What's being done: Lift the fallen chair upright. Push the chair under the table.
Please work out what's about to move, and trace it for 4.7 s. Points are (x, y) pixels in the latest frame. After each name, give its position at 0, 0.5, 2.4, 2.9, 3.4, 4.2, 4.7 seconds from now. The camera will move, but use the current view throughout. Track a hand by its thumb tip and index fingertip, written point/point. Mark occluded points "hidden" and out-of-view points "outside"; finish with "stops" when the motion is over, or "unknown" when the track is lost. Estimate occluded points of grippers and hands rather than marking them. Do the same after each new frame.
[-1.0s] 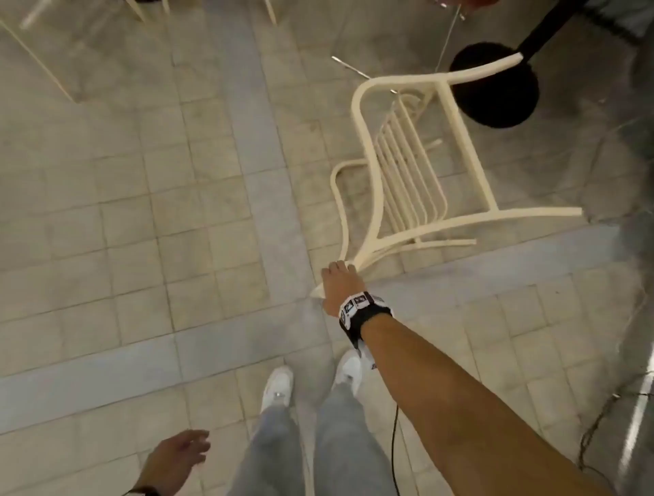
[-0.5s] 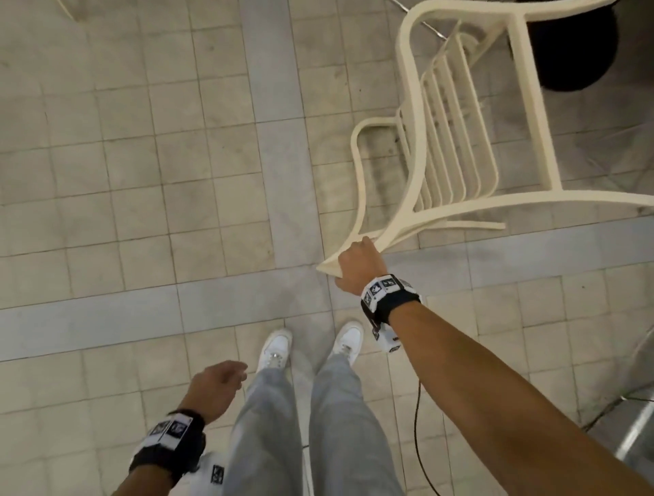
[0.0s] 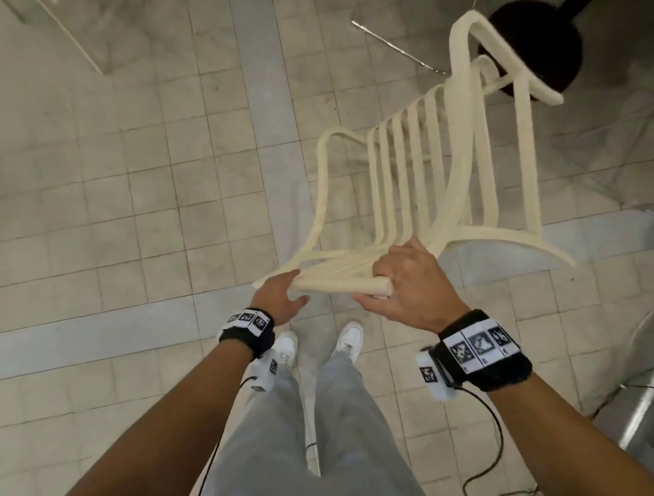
cream slatted armchair: (414, 189) (439, 205) (542, 258) (565, 196) (602, 91) outside outside
left hand: (308, 297)/(297, 271) (306, 291)/(314, 273) unknown
right hand: (356, 291)/(381, 291) (417, 320)/(444, 316) (486, 323)/(490, 320) (514, 258)/(516, 264) (560, 155)/(561, 167) (614, 64)/(610, 82) (647, 54)/(638, 55)

